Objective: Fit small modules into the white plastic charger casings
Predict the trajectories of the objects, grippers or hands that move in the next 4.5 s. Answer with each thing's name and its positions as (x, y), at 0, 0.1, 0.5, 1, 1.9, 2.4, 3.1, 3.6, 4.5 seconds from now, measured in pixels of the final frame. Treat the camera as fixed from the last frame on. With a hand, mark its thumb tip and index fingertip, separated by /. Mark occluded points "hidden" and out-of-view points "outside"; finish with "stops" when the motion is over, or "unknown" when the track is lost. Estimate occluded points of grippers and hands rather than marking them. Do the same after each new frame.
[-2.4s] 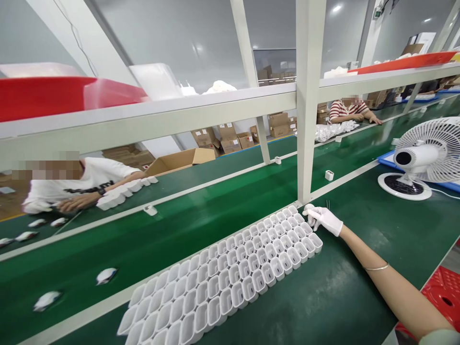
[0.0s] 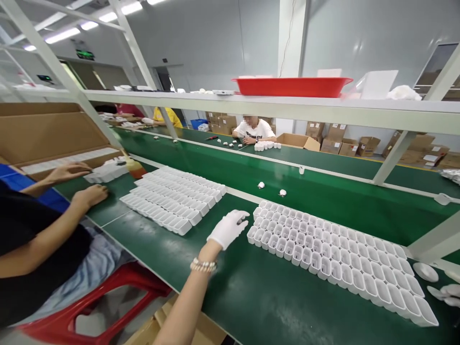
white plastic charger casing: hidden hidden hidden (242, 185) (309, 225) (309, 223) (309, 229) (311, 234) (304, 237)
small white and black module: (282, 193) (282, 193) (282, 193) (286, 192) (331, 228) (325, 229) (327, 232) (323, 236) hidden
left hand: (248, 221)/(250, 217) (252, 210)/(251, 208) unknown

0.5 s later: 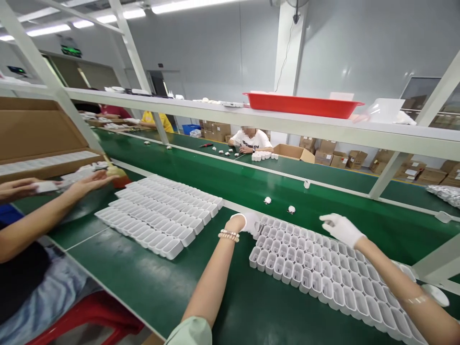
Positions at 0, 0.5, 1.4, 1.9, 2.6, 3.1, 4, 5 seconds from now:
white plastic charger casing: hidden (247, 202) (338, 254) (337, 253) (338, 259) (342, 265) (325, 265) hidden
small white and black module: (292, 209) (294, 210) (367, 260) (356, 259) (360, 264) (357, 269) hidden hidden
white plastic charger casing: hidden hidden (269, 221) (269, 221) (269, 221) (269, 221) (269, 221) (264, 212)
right hand: (326, 215)/(326, 214) (295, 202)/(295, 202) (344, 275)/(347, 276) (342, 274)/(345, 279) (343, 280)/(348, 287) (329, 283)/(329, 268) (317, 266)/(310, 259) unknown

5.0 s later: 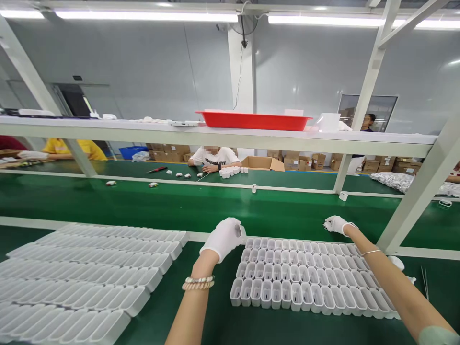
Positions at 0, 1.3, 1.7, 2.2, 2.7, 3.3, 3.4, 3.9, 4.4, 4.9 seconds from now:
white plastic charger casing: (241, 234) (319, 281) (318, 279) (320, 279) (326, 276) (330, 281) (330, 281) (325, 279) (331, 283) (324, 278)
small white and black module: hidden (367, 276) (358, 278) (376, 272) (366, 267) (370, 272) (370, 272) (355, 272) (363, 274) (359, 269)
left hand: (242, 236)/(242, 230) (313, 283)/(323, 264) (310, 281)/(322, 265) (323, 286)/(327, 267) (325, 286)/(320, 262) (331, 290)/(327, 264) (331, 290)/(329, 265) (333, 290)/(323, 261) (333, 292)/(324, 265) (327, 277)/(329, 261)

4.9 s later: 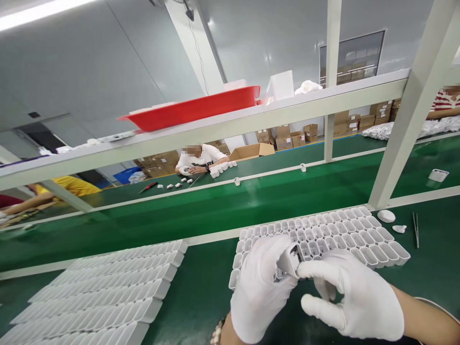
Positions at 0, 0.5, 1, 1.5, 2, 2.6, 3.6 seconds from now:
white plastic charger casing: (290, 261) (289, 260) (305, 275) (297, 286) (301, 241) (305, 235) (298, 279)
small white and black module: (295, 258) (293, 256) (305, 275) hidden hidden hidden hidden
left hand: (293, 258)/(292, 244) (301, 262)/(288, 244) (302, 271)/(298, 246) (295, 277)/(297, 262) (301, 266)/(298, 244) (294, 254)/(288, 231) (285, 262)/(280, 256)
right hand: (307, 296)/(298, 279) (309, 285)/(297, 260) (304, 285)/(300, 258) (304, 299)/(290, 295) (295, 252)/(298, 252) (300, 228)/(302, 245) (296, 298)/(287, 273)

